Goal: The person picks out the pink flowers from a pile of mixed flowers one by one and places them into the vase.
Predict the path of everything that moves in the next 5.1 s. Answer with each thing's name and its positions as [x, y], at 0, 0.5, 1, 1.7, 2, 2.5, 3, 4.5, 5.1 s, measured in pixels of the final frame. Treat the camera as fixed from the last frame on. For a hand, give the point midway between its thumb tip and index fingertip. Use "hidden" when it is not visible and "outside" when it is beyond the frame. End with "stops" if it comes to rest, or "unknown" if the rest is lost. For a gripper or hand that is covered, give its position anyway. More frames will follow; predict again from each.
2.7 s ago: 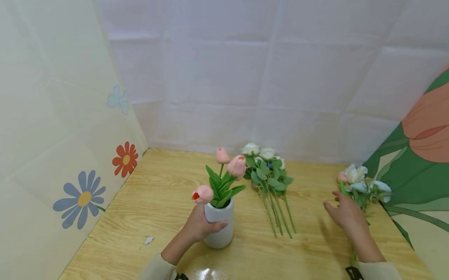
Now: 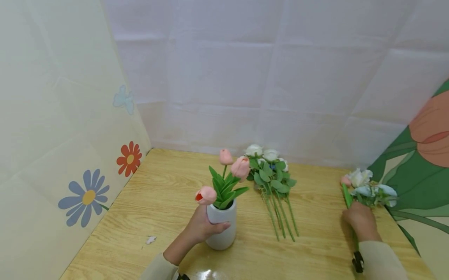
pink tulip with green leaves: hidden hidden hidden [347, 195] [347, 192] [347, 186] [346, 183] [334, 178] [328, 177]

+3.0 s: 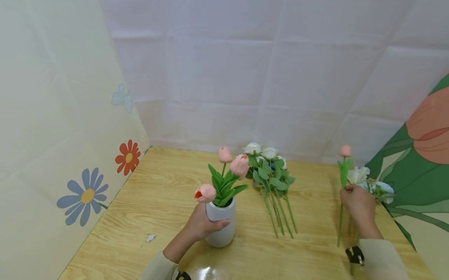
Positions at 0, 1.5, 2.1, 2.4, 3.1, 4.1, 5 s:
pink tulip with green leaves: [344, 180] [332, 176] [326, 175] [324, 173] [316, 170] [309, 162] [312, 153]
right hand: [356, 189] [338, 182] [330, 181] [326, 181] [314, 178] [303, 172] [303, 162]

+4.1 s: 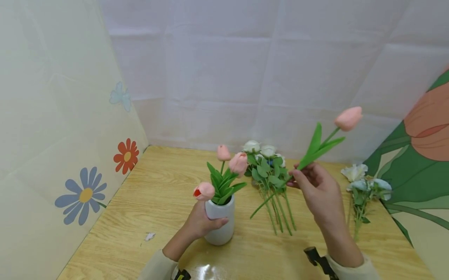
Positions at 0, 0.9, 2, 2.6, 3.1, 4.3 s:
pink tulip with green leaves: [307, 160] [310, 150] [306, 149] [291, 152] [279, 156] [255, 167]
right hand: [301, 170] [302, 159] [296, 159] [283, 163] [272, 168] [253, 178]

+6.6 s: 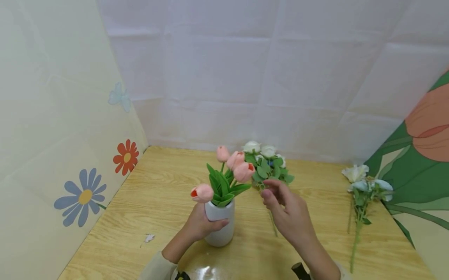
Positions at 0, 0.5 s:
right hand: [272, 187] [296, 184]

